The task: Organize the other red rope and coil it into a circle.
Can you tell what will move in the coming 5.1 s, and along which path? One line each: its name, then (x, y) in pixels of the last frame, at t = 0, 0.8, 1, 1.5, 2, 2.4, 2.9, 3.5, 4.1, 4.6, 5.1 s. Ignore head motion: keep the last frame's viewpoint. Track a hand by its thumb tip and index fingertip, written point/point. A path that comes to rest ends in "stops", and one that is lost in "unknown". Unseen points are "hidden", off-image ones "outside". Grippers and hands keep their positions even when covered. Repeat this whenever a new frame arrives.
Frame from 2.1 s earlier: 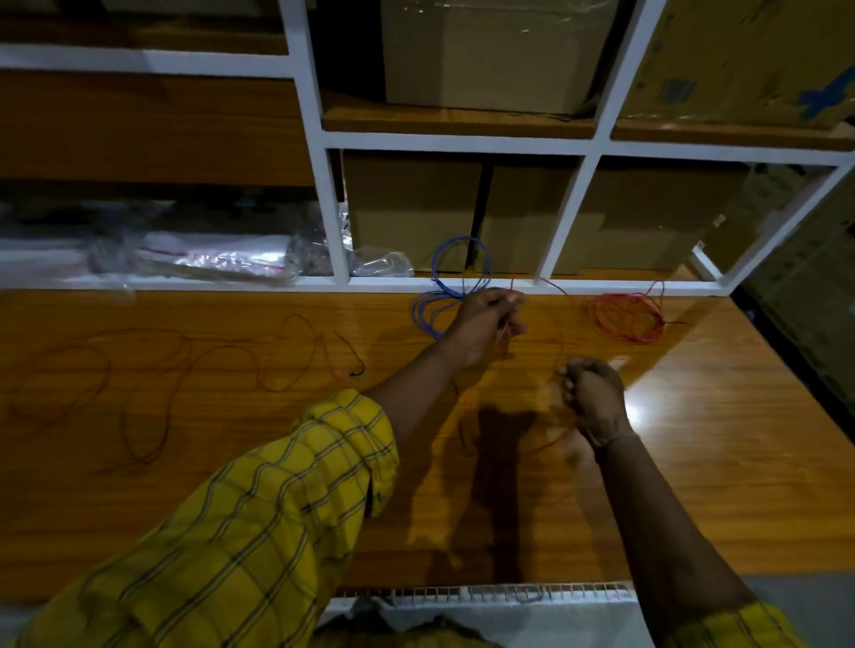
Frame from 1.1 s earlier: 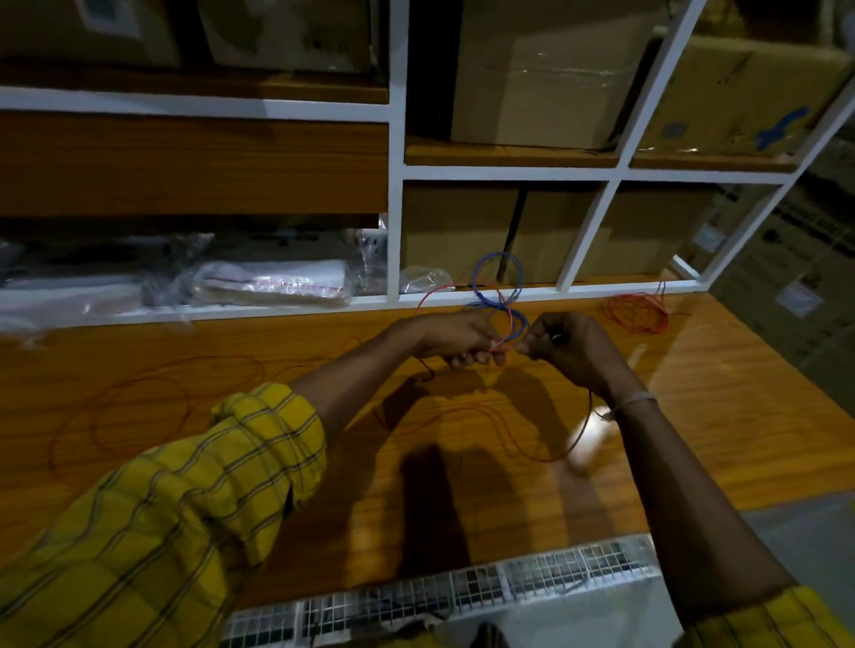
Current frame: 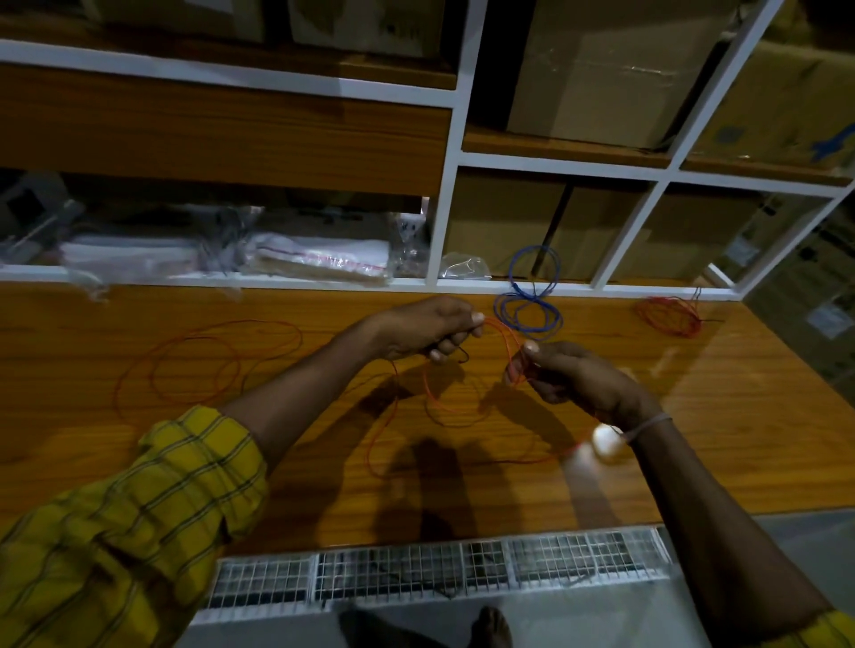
long red rope: (434, 387) (438, 381) (436, 366) (436, 294) (438, 326) (473, 347) (452, 307) (418, 297) (468, 362) (437, 288) (427, 297)
left hand: (479, 317)/(476, 335) (471, 319)/(473, 332) (470, 289)/(468, 310) (404, 272)/(408, 269) (460, 282)/(467, 292) (481, 313)/(485, 334) (437, 267)/(438, 272) (402, 252)/(410, 248) (484, 318)/(483, 339) (411, 259)/(411, 260) (421, 250)/(435, 258)
right hand: (520, 350)/(510, 380) (506, 357)/(508, 376) (520, 361)/(513, 363) (569, 385)/(563, 385) (473, 363)/(480, 378) (514, 318)/(533, 339) (568, 340)/(556, 353) (537, 395)/(537, 397) (514, 309)/(528, 334) (567, 336)/(557, 357) (505, 385)/(497, 384)

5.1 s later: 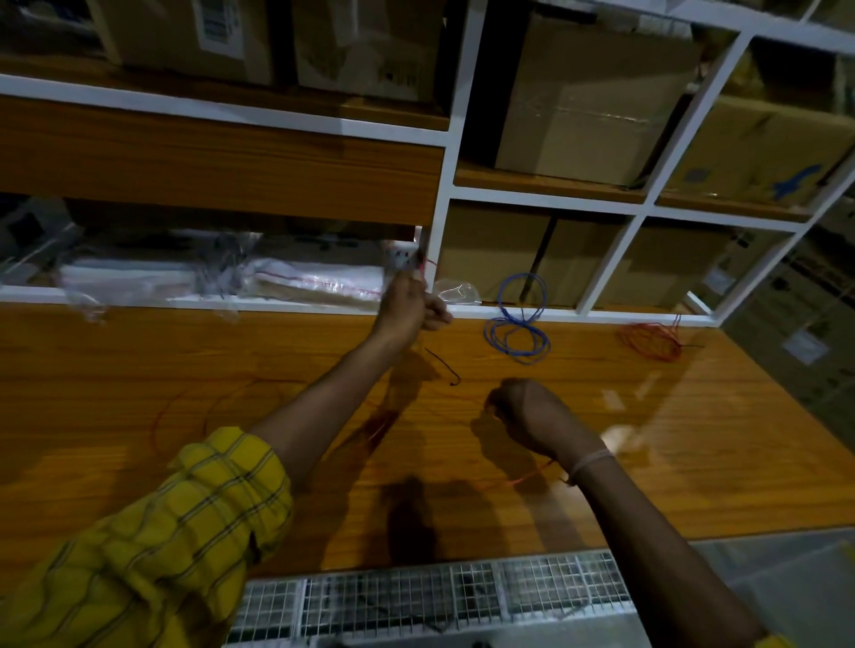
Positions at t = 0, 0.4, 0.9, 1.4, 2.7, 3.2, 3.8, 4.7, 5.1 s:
long red rope: (421, 321) (474, 357) (457, 321) (381, 269) (414, 295) (408, 292) (459, 380) (388, 284) (470, 345)
left hand: (416, 276)/(429, 285) (480, 335)/(475, 353) (449, 289)/(448, 299) (351, 240)/(367, 247) (382, 263)/(384, 269) (406, 267)/(413, 271) (471, 335)/(464, 355) (377, 267)/(385, 274) (466, 321)/(463, 341)
right hand: (496, 406)/(488, 406) (501, 354)/(523, 370) (549, 346)/(545, 362) (542, 403)/(543, 413) (567, 365)/(562, 383) (479, 404)/(476, 411) (510, 339)/(517, 357) (484, 402)/(484, 407) (492, 336)/(494, 356)

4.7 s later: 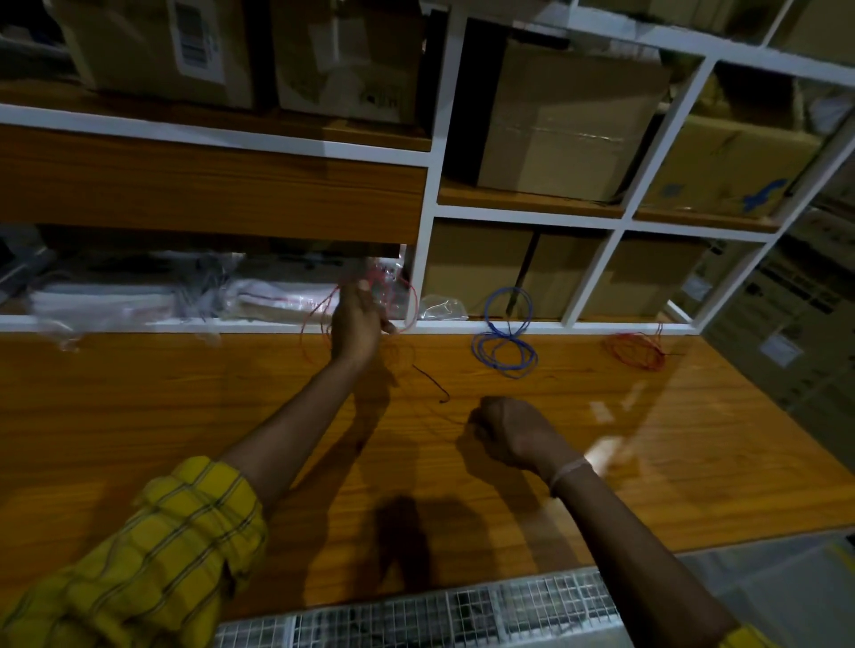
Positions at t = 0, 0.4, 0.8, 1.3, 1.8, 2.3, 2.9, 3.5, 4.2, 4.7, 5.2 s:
long red rope: (374, 305) (458, 365) (459, 396) (387, 301) (435, 343) (466, 414) (476, 411) (474, 400) (469, 395) (471, 385) (427, 384)
left hand: (362, 289)/(370, 295) (453, 340)/(451, 361) (452, 335)/(445, 356) (340, 293)/(347, 301) (426, 315)/(433, 328) (465, 350)/(461, 370) (467, 348)/(464, 370) (452, 345)/(445, 366) (456, 342)/(450, 359) (454, 341)/(454, 352) (411, 342)/(418, 355)
right hand: (474, 421)/(474, 425) (480, 355)/(482, 375) (520, 346)/(520, 360) (571, 391)/(566, 401) (457, 391)/(461, 399) (485, 367)/(480, 353) (486, 375)/(485, 382) (510, 379)/(497, 380) (504, 360)/(484, 384) (498, 361)/(494, 373) (464, 360)/(450, 380)

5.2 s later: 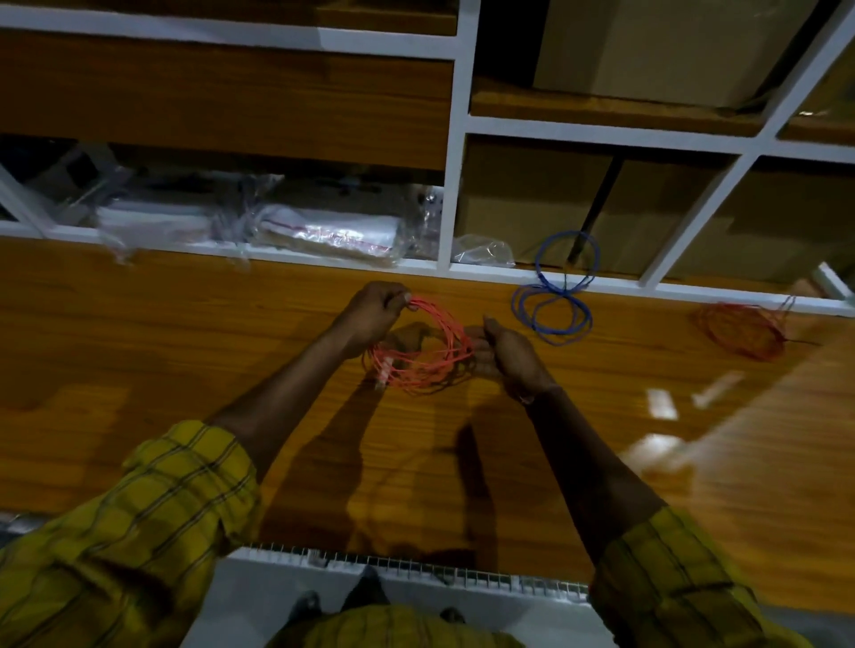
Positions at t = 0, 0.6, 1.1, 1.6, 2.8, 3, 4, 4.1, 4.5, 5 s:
long red rope: (422, 345) (369, 332) (389, 331) (415, 339) (428, 351) (430, 349) (426, 342) (425, 349) (448, 352) (453, 350)
black zip tie: (450, 336) (448, 321) (424, 292) (430, 320) (442, 296) (442, 295) (440, 291) (448, 291) (484, 293) (478, 286)
left hand: (409, 293)/(416, 310) (359, 284)/(354, 304) (382, 284)/(372, 302) (408, 290)/(413, 306) (434, 305)/(432, 310) (433, 299)/(431, 305) (443, 289)/(451, 303) (445, 291)/(454, 306) (464, 286)/(466, 305) (470, 276)/(467, 303)
right hand: (480, 320)/(461, 340) (460, 336)/(463, 330) (451, 289)/(447, 291) (457, 318)/(454, 315) (459, 336)/(455, 329) (456, 328)/(459, 322) (462, 317)/(458, 306) (455, 304)/(464, 290) (489, 301)/(484, 297) (497, 303)/(496, 301)

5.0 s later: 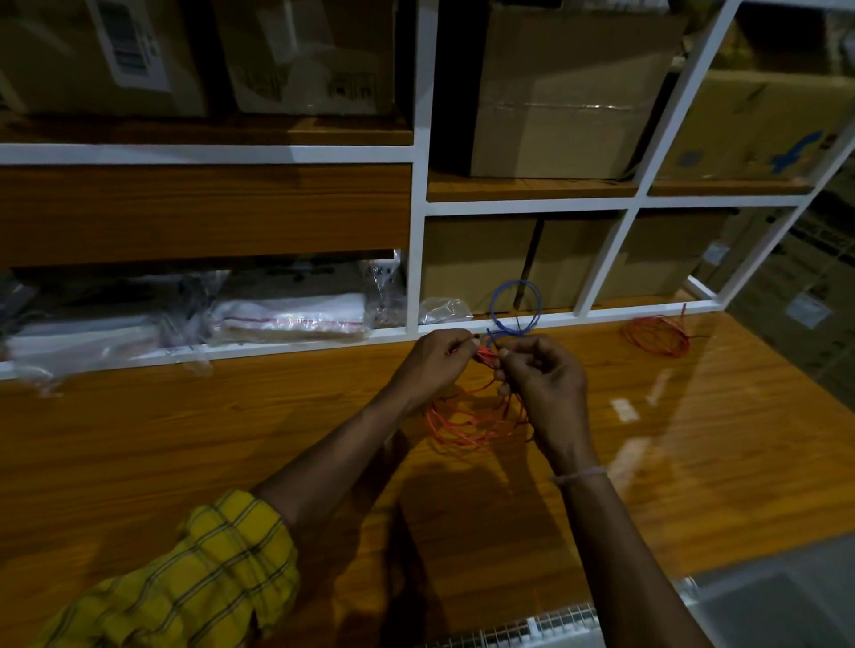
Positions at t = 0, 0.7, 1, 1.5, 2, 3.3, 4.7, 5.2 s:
long red rope: (474, 404) (469, 399) (472, 401) (472, 402) (471, 404) (467, 411) (443, 416) (455, 407)
black zip tie: (490, 343) (489, 338) (490, 339) (490, 341) (491, 345) (492, 355) (471, 366) (482, 357)
left hand: (475, 336)/(475, 359) (477, 336)/(479, 355) (479, 337)/(478, 358) (481, 340)/(480, 359) (481, 343)/(477, 362) (484, 358)/(485, 366) (459, 355)/(454, 374) (470, 346)/(480, 344)
right hand: (508, 354)/(506, 352) (504, 354)/(498, 349) (505, 354)/(500, 351) (506, 355)/(502, 356) (506, 359)/(500, 359) (497, 342)/(500, 340) (484, 374)/(487, 375) (501, 355)/(500, 362)

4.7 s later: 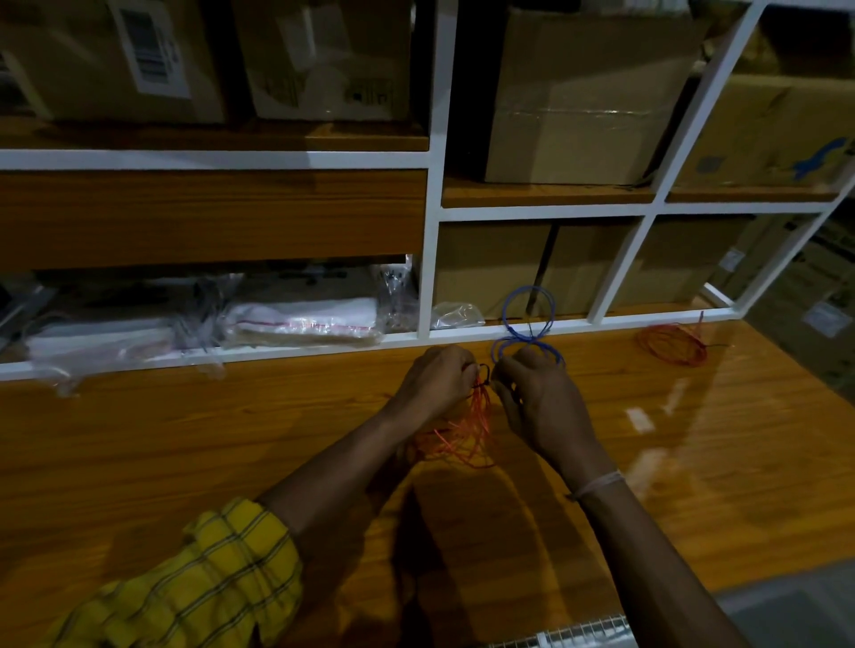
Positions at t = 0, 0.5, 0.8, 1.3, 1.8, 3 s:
long red rope: (457, 425) (469, 416) (476, 410) (483, 404) (456, 401) (459, 401)
black zip tie: (485, 374) (497, 366) (507, 360) (515, 363) (518, 350) (469, 329)
left hand: (473, 362)/(468, 382) (484, 354)/(495, 352) (496, 348)/(511, 345) (511, 352)/(512, 348) (490, 358)/(494, 355) (447, 358)/(451, 358)
right hand: (499, 383)/(502, 384) (517, 364)/(516, 371) (532, 354)/(537, 363) (520, 353)/(524, 369) (544, 344)/(542, 356) (478, 390)/(474, 394)

